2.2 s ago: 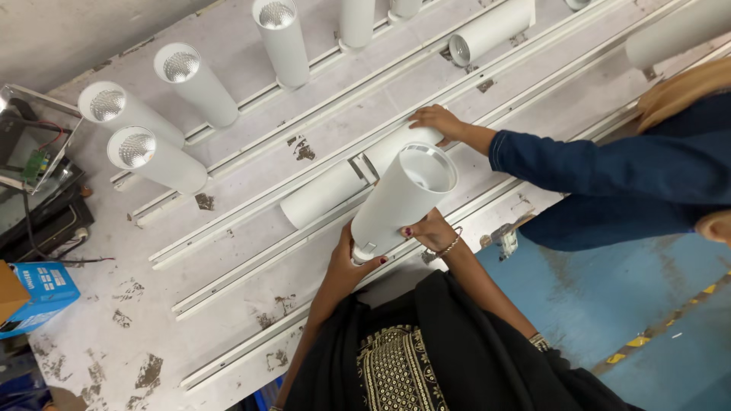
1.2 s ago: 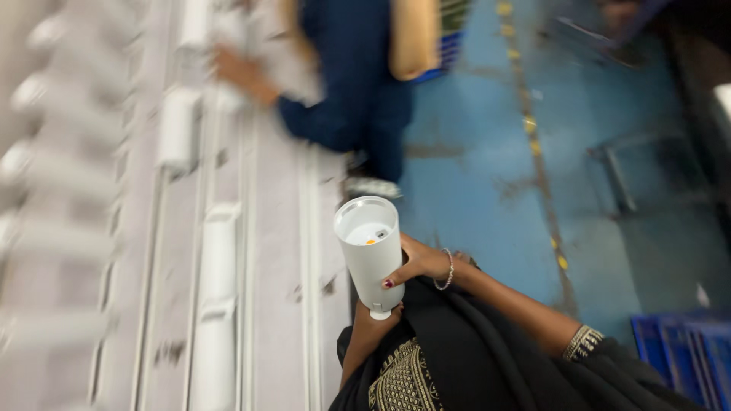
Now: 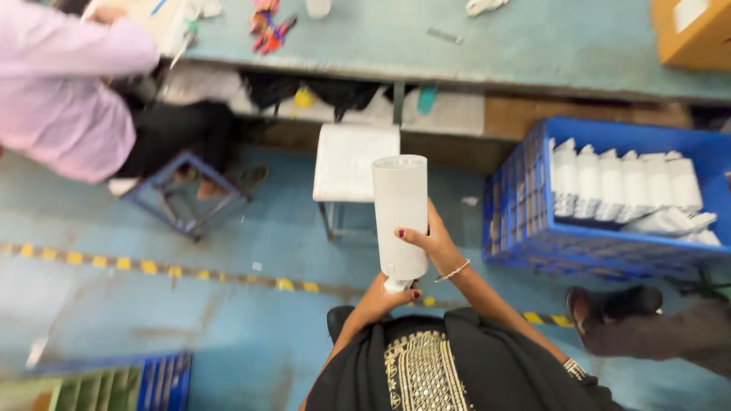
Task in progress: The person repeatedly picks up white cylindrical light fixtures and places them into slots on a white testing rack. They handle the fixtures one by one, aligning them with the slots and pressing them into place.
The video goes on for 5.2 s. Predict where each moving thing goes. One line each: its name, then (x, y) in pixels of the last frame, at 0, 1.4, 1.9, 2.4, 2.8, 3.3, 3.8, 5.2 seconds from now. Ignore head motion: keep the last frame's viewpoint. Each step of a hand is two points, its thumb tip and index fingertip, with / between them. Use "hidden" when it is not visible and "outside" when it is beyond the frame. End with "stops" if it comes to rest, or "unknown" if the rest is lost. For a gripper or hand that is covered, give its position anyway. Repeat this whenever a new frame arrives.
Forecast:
white cylindrical light fixture without reflector: (401, 219) (390, 14) hidden hidden hidden hidden hidden hidden
left hand: (418, 292)/(417, 274) (378, 139)/(383, 142) (355, 193)/(354, 194) (366, 410)/(363, 408) outside outside outside unknown
right hand: (400, 234)/(405, 194) (384, 9)/(376, 15) (331, 115)/(331, 121) (268, 406)/(272, 407) outside outside outside outside

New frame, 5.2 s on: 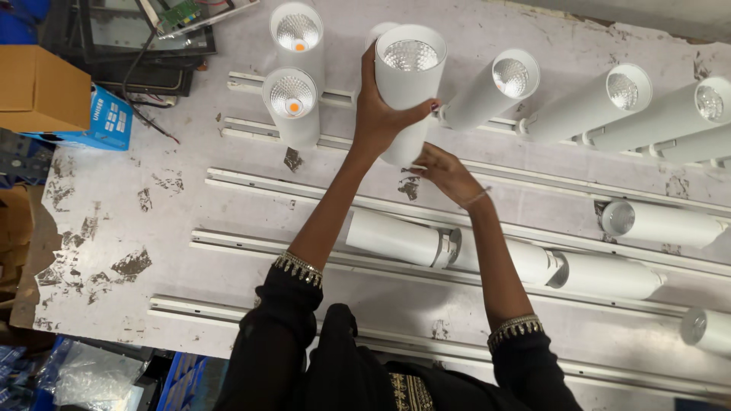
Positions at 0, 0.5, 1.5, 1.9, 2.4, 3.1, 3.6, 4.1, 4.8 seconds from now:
white cylindrical light fixture: (407, 91) (381, 113) (385, 130) (390, 122) (382, 120) stops
white cylindrical light fixture: (394, 239) (394, 239) (394, 239) (394, 239) (394, 239) (428, 228) (503, 127) (497, 135) (491, 128)
left hand: (433, 108)/(383, 44) (409, 124)/(365, 74) (405, 142)/(402, 102) (405, 138)/(401, 96) (408, 128)/(397, 80) (371, 229)/(321, 177) (481, 104)/(429, 61) (466, 141)/(423, 84) (475, 139)/(459, 74)
right hand: (419, 170)/(410, 151) (379, 169)/(382, 141) (375, 142)/(381, 132) (365, 148)/(397, 120) (360, 206)/(370, 188) (407, 230)/(388, 203) (452, 185)/(453, 158) (430, 175)/(449, 147) (429, 157)/(447, 129)

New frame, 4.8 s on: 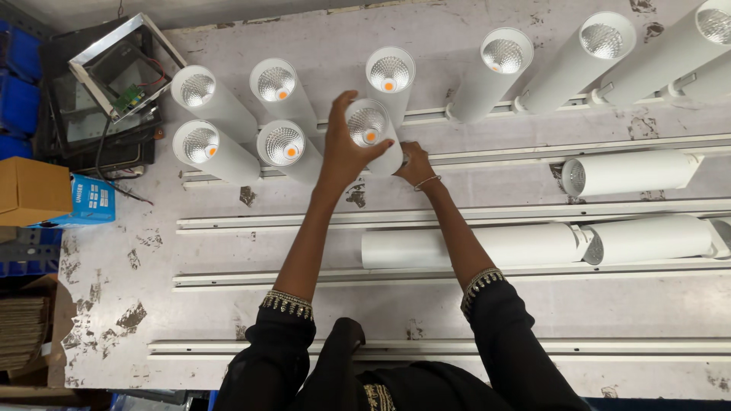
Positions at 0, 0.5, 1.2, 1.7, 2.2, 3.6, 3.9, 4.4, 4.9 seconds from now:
white cylindrical light fixture: (375, 135) (394, 133) (397, 145) (396, 137) (398, 137) (381, 145) stops
white cylindrical light fixture: (409, 248) (409, 248) (409, 248) (409, 248) (409, 248) (336, 232) (232, 271) (195, 240) (188, 238)
left hand: (393, 143)/(355, 89) (418, 144)/(394, 93) (418, 159)/(404, 107) (419, 145)/(401, 94) (422, 143)/(404, 91) (243, 257)/(218, 246) (231, 237)/(249, 213) (211, 226)/(205, 194) (216, 237)/(181, 212)
right hand: (377, 168)/(388, 137) (384, 175)/(386, 143) (400, 159)/(395, 142) (395, 165)/(396, 141) (384, 170)/(404, 136) (361, 246)/(361, 200) (299, 232)/(264, 262) (284, 274)/(279, 245) (264, 273)/(270, 239)

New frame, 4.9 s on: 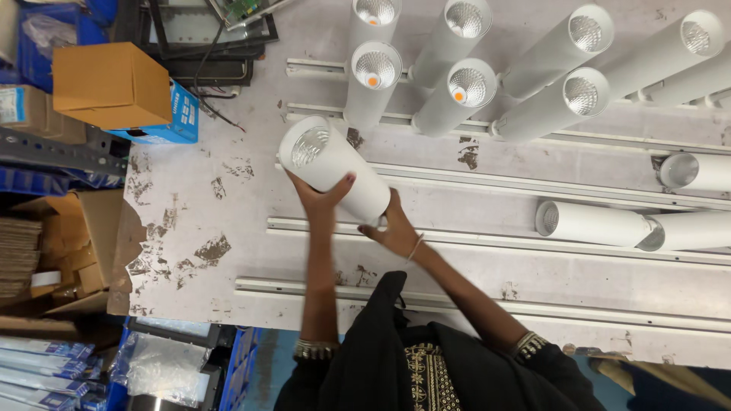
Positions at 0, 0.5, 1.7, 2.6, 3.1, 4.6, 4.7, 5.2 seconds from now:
white cylindrical light fixture: (336, 171) (359, 144) (374, 145) (371, 154) (369, 150) (354, 146) stops
white cylindrical light fixture: (592, 225) (592, 225) (592, 225) (592, 225) (592, 225) (419, 166) (415, 168) (407, 147)
left hand: (353, 175)/(303, 144) (382, 158)/(349, 90) (388, 163)/(392, 125) (382, 170)/(388, 132) (379, 166)/(385, 126) (434, 187)/(439, 152) (423, 173)/(416, 146) (450, 167)/(421, 106)
right hand: (362, 222)/(369, 189) (363, 188)/(361, 151) (371, 176)/(365, 160) (354, 172)/(374, 153) (368, 174)/(372, 150) (473, 236)/(448, 205) (453, 239)/(442, 203) (413, 183)/(425, 149)

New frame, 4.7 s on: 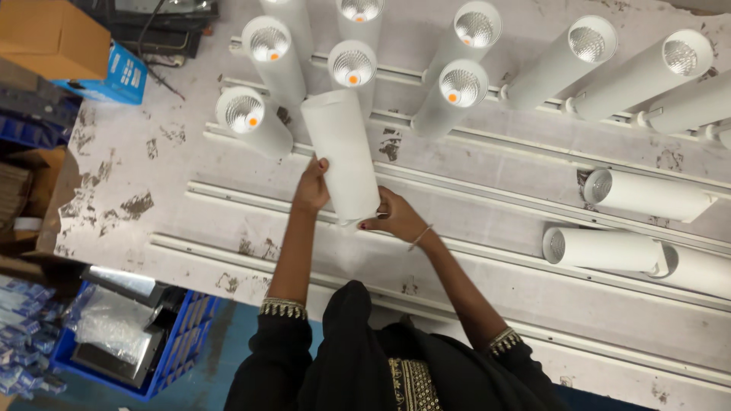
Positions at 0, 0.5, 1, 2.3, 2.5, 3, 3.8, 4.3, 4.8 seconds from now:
white cylindrical light fixture: (342, 156) (334, 131) (353, 137) (345, 143) (344, 138) (345, 136) (343, 136) (335, 131) (335, 131)
white cylindrical light fixture: (602, 250) (602, 250) (602, 250) (602, 250) (602, 250) (602, 250) (592, 239) (531, 195) (453, 212)
left hand: (328, 156)/(339, 134) (352, 152)/(327, 91) (362, 158)/(362, 111) (360, 149)/(358, 119) (361, 149)/(359, 117) (370, 149)/(332, 94) (366, 144)/(313, 91) (429, 202)/(391, 157) (418, 189)/(426, 184)
right hand: (363, 227)/(363, 193) (344, 171)/(356, 140) (344, 168)/(348, 147) (346, 165)/(362, 147) (348, 166)/(361, 150) (457, 218)/(462, 213) (560, 250)/(567, 212) (570, 199)/(549, 185) (457, 174)/(429, 174)

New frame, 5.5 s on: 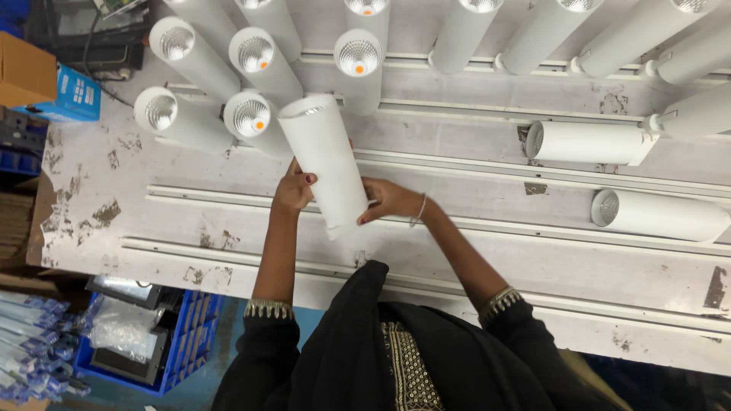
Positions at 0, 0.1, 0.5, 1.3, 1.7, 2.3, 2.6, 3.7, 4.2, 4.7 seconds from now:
white cylindrical light fixture: (326, 163) (327, 160) (345, 120) (348, 137) stops
white cylindrical light fixture: (589, 143) (589, 143) (589, 143) (589, 143) (589, 143) (589, 143) (588, 140) (447, 60) (464, 55) (473, 64)
left hand: (315, 177)/(327, 140) (331, 169)/(318, 131) (363, 128)/(323, 65) (366, 154)/(359, 112) (365, 150)/(358, 110) (361, 149)/(355, 108) (361, 148)/(355, 107) (460, 84)/(430, 44) (479, 83)/(453, 33) (490, 72)/(476, 8)
right hand: (361, 225)/(344, 185) (353, 225)/(345, 180) (350, 172)/(362, 122) (355, 168)/(359, 136) (361, 158)/(368, 145) (363, 166)/(371, 159) (507, 142)/(518, 112) (463, 150)/(466, 112) (453, 122)/(460, 97) (447, 119)/(453, 93)

